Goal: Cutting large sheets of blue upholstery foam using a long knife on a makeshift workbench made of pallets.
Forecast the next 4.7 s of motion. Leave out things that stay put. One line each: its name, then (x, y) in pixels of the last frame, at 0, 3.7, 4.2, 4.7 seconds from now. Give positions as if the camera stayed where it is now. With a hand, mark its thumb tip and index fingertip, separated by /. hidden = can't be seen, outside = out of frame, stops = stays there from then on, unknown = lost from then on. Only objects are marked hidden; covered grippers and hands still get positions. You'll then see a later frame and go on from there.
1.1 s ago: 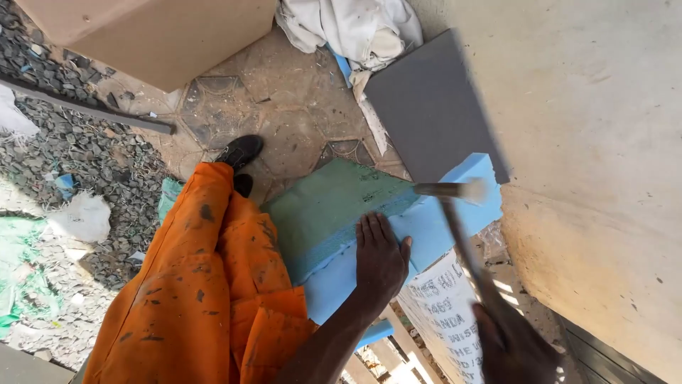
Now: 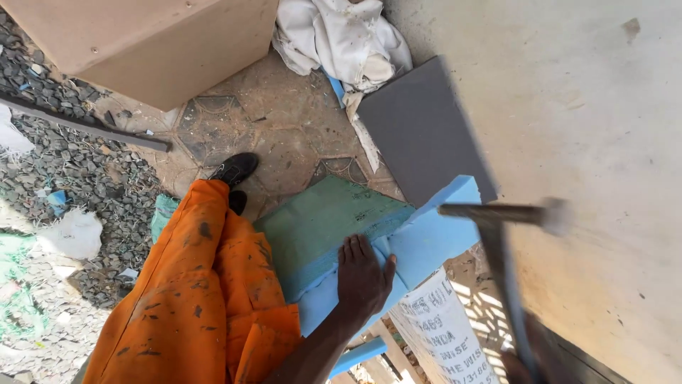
metal hammer: (501, 267) (463, 223) (461, 305) outside
left hand: (392, 256)/(359, 236) (426, 215)/(413, 216) (467, 259)/(467, 250) (440, 275)/(450, 272)
right hand: (457, 328)/(461, 295) (481, 261)/(476, 236) unknown

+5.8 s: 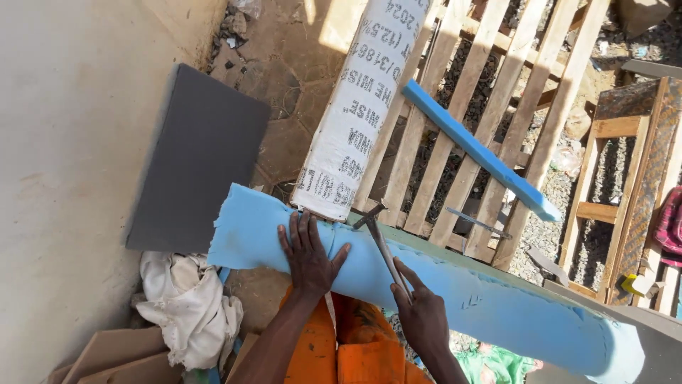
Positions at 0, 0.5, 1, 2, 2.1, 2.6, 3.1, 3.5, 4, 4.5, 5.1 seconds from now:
metal hammer: (384, 247) (469, 234) (436, 164) (429, 164) stops
long thin knife blade: (478, 223) (478, 223) (478, 223) (493, 184) (482, 177) (289, 182) (265, 191) (271, 189) (259, 189) (247, 197) (224, 223)
small blue foam offcut: (243, 226) (243, 226) (243, 226) (243, 226) (243, 226) (243, 226) (239, 236) (246, 242) stops
left hand: (352, 241)/(314, 213) (378, 144)/(349, 113) (391, 116)/(356, 76) (393, 109)/(349, 73) (400, 107)/(348, 72) (304, 152)/(299, 172) (283, 191)/(278, 188) (283, 202)/(280, 203) (282, 199)/(282, 200) (280, 198)/(279, 203) (280, 200)/(276, 203)
right hand: (399, 283)/(403, 256) (472, 270)/(469, 272) (445, 178)/(447, 184) (478, 181)/(471, 181) (473, 178)/(462, 182) (309, 195)/(315, 196) (289, 212)/(299, 213) (295, 204)/(298, 205) (289, 203)/(284, 204) (275, 213)/(273, 216) (251, 244)/(258, 240)

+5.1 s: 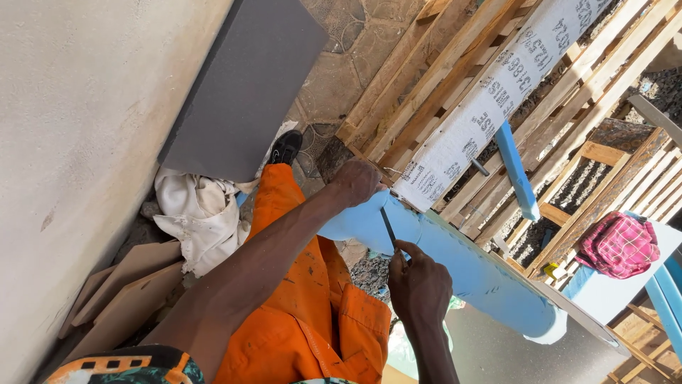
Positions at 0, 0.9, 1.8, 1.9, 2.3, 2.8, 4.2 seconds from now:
long thin knife blade: (392, 237) (384, 225) (351, 264) (350, 252) (351, 248) (345, 271) (474, 376)
small blue foam offcut: (350, 219) (357, 201) (349, 196) (348, 197) (344, 196) (320, 162) hidden
left hand: (384, 189)/(370, 185) (364, 196)/(342, 181) (364, 190)/(335, 158) (363, 191)/(333, 160) (363, 189)/(327, 158) (344, 158)/(310, 133) (407, 271)/(438, 232)
right hand: (400, 253)/(394, 243) (385, 233)/(387, 256) (347, 278)/(346, 290) (349, 273)/(347, 284) (346, 265)/(348, 277) (341, 290)/(346, 299) outside

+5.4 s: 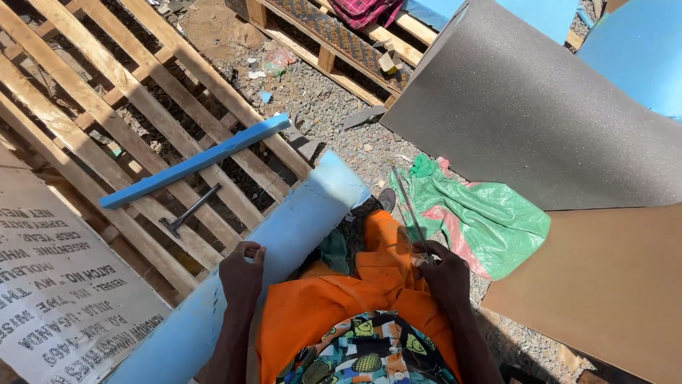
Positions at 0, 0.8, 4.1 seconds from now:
long thin knife blade: (411, 219) (583, 11) hidden
large blue foam sheet: (517, 15) (517, 15) outside
left hand: (265, 253)/(252, 248) (485, 22)/(468, 26) outside/(415, 8)
right hand: (417, 258)/(419, 258) (583, 32)/(584, 48) unknown

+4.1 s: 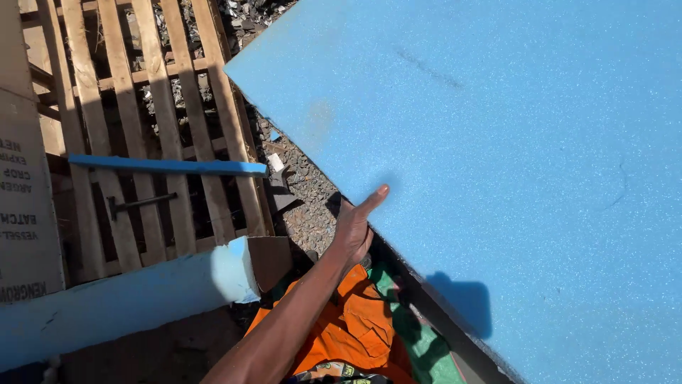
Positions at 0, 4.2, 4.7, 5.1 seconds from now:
large blue foam sheet: (501, 149) (130, 241) (147, 223) (147, 190)
left hand: (386, 195)/(369, 183) outside outside outside

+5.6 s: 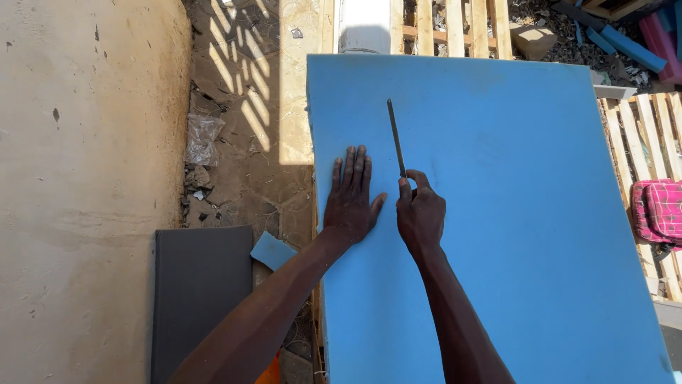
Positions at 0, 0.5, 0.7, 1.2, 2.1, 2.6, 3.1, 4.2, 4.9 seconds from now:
long thin knife blade: (397, 149) (384, 76) (385, 66) (386, 58) (386, 66) (391, 59) (387, 61) (391, 108) (393, 141)
right hand: (405, 181)/(404, 181) (397, 104)/(398, 105) (393, 94)/(399, 89) (396, 83)/(395, 75) (393, 93)/(397, 84) (396, 79)/(398, 61) (393, 83)/(395, 64) (396, 127)/(393, 111) (396, 158)/(400, 163)

